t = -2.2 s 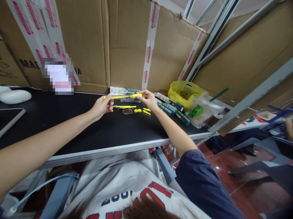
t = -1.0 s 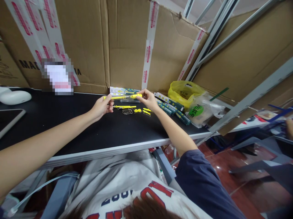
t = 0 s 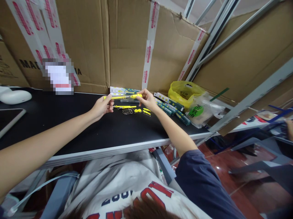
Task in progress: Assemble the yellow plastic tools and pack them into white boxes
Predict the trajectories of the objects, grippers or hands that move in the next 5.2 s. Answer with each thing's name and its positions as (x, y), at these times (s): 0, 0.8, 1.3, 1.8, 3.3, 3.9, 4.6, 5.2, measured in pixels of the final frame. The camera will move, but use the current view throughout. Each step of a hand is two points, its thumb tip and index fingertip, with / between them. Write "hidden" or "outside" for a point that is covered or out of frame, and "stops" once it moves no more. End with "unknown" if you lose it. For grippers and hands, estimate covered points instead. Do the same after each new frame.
left hand: (113, 93)/(112, 100) (112, 93)/(111, 99) (112, 93)/(111, 100) (112, 93)/(111, 100) (110, 98)/(112, 104) (110, 97)/(112, 103) (117, 96)/(114, 103) (122, 102)/(119, 107)

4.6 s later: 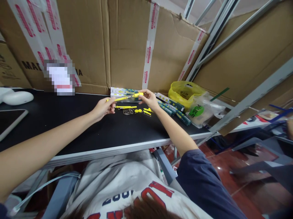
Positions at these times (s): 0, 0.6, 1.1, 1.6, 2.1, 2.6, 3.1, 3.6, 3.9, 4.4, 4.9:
yellow and clear plastic spring scale: (125, 97) (125, 102) (110, 112) (110, 114) (110, 114) (110, 114) (111, 113) (113, 117) (112, 119) (113, 118) (113, 116)
small metal wire ring: hidden hidden hidden hidden hidden hidden (130, 103) (126, 103) (124, 105) (125, 104) (126, 101)
left hand: (117, 96)/(115, 103) (123, 102)/(120, 107) (122, 101)/(121, 103) (119, 102)/(118, 105) (119, 103)/(118, 105) (119, 104)/(118, 106) (121, 103)/(120, 105) (124, 104)/(121, 108) (124, 106)/(121, 109) (124, 106)/(121, 109) (124, 104)/(121, 107)
right hand: (139, 96)/(139, 92) (138, 96)/(137, 93) (123, 99)/(121, 96) (138, 111)/(135, 112) (133, 111)/(133, 112) (131, 111)/(132, 112) (131, 104)/(131, 104) (126, 103)/(126, 104) (124, 105)/(125, 105) (124, 105)/(126, 104) (126, 101)/(128, 102)

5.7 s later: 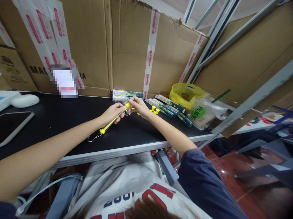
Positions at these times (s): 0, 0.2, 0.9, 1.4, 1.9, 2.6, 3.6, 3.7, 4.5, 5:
left hand: (127, 107)/(124, 110) (126, 107)/(124, 109) (126, 108)/(123, 110) (127, 108)/(123, 111) (126, 106)/(123, 109) (124, 104)/(124, 111) stops
right hand: (128, 100)/(131, 103) (128, 99)/(131, 102) (127, 106)/(127, 106) (126, 107)/(125, 110) (125, 108)/(124, 105) (122, 103)/(128, 104) (124, 105)/(129, 104) (125, 106)/(129, 105) (124, 102)/(128, 108) (125, 104)/(128, 109)

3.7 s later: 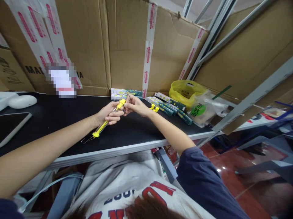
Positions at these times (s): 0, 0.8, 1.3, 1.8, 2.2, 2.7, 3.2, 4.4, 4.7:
yellow and clear plastic spring scale: (109, 118) (111, 117) (110, 118) (115, 113) (116, 110) (115, 109) (118, 105) (120, 107) (130, 102)
left hand: (121, 102)/(122, 109) (122, 100)/(123, 111) (122, 101)/(122, 111) (125, 109)/(125, 109) (123, 107)/(121, 110) (122, 109)/(121, 111) (122, 105)/(123, 104) (127, 105)/(120, 102) (132, 111)/(126, 108)
right hand: (122, 104)/(127, 103) (122, 100)/(126, 106) (122, 103)/(127, 108) (130, 106)/(126, 100) (126, 108)/(127, 104) (125, 111)/(127, 106) (125, 100)/(125, 98) (126, 97)/(122, 96) (134, 89)/(130, 90)

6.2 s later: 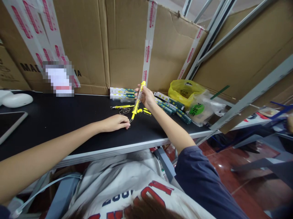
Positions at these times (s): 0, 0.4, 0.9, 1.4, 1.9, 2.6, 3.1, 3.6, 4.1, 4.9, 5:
yellow and clear plastic spring scale: (138, 100) (135, 100) (135, 97) (119, 110) (118, 109) (119, 110) (119, 111) (120, 112) (116, 107) (105, 101) (104, 100)
long white and green box: (169, 100) (169, 100) (169, 100) (169, 100) (169, 100) (169, 100) (169, 100) (171, 102) (169, 97) (132, 105) (133, 107)
left hand: (132, 125)/(126, 130) (130, 123)/(126, 128) (123, 117)/(120, 121) (126, 104)/(127, 99) (126, 106)/(126, 102) (125, 108)/(125, 106) (126, 110)/(125, 107) (127, 111)/(126, 107) (123, 104)/(122, 101) unknown
right hand: (144, 82)/(138, 84) (139, 84)/(133, 86) (139, 84)/(135, 85) (125, 101)/(123, 98) (159, 92)/(159, 90) (157, 105)/(158, 102) (156, 105)/(158, 101) (169, 98)/(168, 97) (167, 95)/(167, 93) (133, 106)/(130, 105) (133, 106)/(129, 106)

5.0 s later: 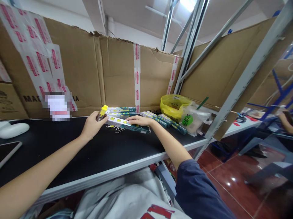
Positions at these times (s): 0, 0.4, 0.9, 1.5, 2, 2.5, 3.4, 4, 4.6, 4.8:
yellow and clear plastic spring scale: (98, 120) (99, 123) (85, 119) (84, 117) (96, 121) (99, 119) (97, 126) (109, 130) (113, 128) (113, 129)
long white and green box: (127, 124) (128, 125) (113, 115) (112, 113) (121, 119) (126, 117) (129, 122) (135, 129) (135, 127) (133, 128)
left hand: (108, 117)/(104, 117) (110, 119)/(106, 120) (93, 111)/(88, 110) (93, 109)/(88, 108) (107, 114)/(102, 112) (110, 117)/(108, 116) (112, 125)/(110, 121) (116, 131)/(116, 128) (115, 131)/(115, 127) (112, 134)/(115, 127)
right hand: (127, 123)/(123, 123) (126, 126)/(122, 124) (134, 113)/(137, 115) (130, 111)/(136, 111) (121, 123)/(125, 117) (124, 119)/(125, 115) (124, 124)/(125, 119) (130, 136)/(128, 129) stops

